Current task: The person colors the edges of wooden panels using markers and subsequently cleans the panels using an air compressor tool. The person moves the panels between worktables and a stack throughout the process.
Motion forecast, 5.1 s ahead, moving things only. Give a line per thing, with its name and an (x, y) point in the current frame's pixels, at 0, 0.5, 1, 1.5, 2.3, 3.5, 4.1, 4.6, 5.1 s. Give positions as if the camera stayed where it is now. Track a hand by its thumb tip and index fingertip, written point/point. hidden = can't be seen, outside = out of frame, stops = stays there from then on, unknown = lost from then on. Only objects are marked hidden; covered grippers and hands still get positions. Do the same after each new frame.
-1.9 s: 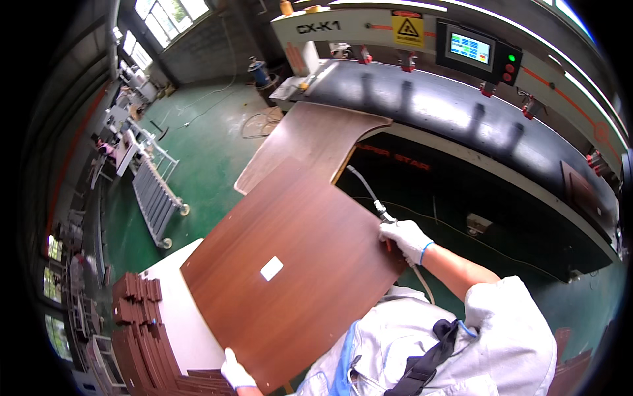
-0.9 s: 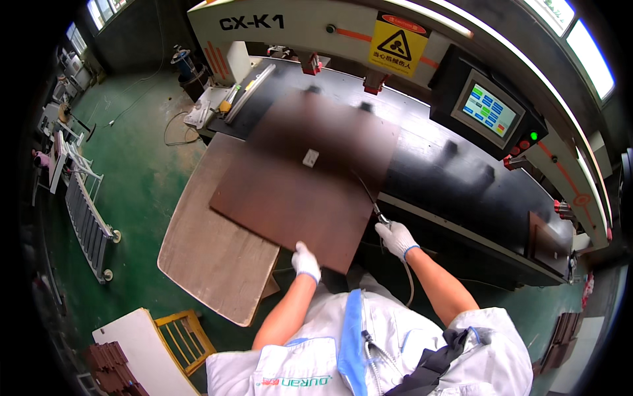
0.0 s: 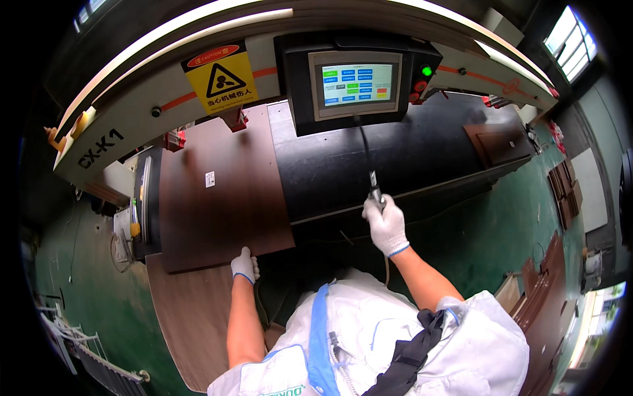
brown wooden panel with white label: (223, 193) (221, 188) (216, 196) (202, 197) stops
air blow gun with hose: (376, 193) (341, 179) (216, 146) (225, 215) (313, 359) outside outside outside outside
left hand: (245, 247)/(254, 259) (242, 246)/(247, 259) (236, 247)/(241, 258) (237, 301)/(246, 299) outside outside outside outside outside
right hand: (368, 204)/(371, 207) (334, 190)/(341, 190) (219, 159)/(232, 154) (228, 224)/(237, 224) (319, 359)/(324, 356) outside outside outside outside

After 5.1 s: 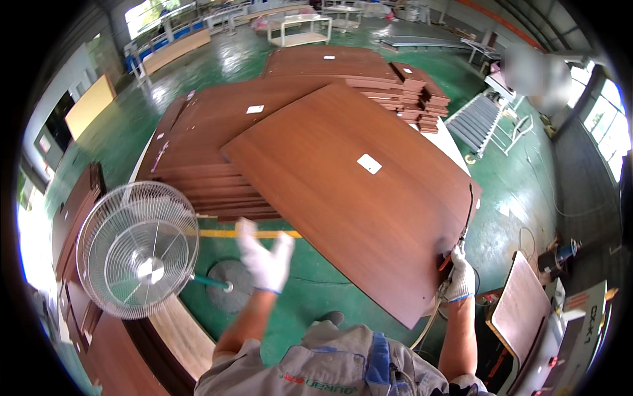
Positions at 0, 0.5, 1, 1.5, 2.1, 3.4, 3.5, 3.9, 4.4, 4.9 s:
brown wooden panel with white label: (541, 358) (541, 358) (541, 358) (541, 358) (541, 358) (541, 358) (541, 358) (531, 366) (514, 359) (527, 368)
brown wooden panel with white label: (358, 183) (367, 211) (439, 385) outside outside outside stops
air blow gun with hose: (460, 246) (468, 267) outside outside outside hidden hidden outside outside outside
left hand: (292, 238)/(269, 224) (265, 169)/(253, 180) (423, 274)/(408, 273) (454, 370)/(445, 370) outside outside outside (501, 379)/(496, 377) (481, 333)/(477, 333) (487, 374)/(485, 369)
right hand: (455, 247)/(450, 249) (461, 273)/(455, 278) outside outside outside unknown

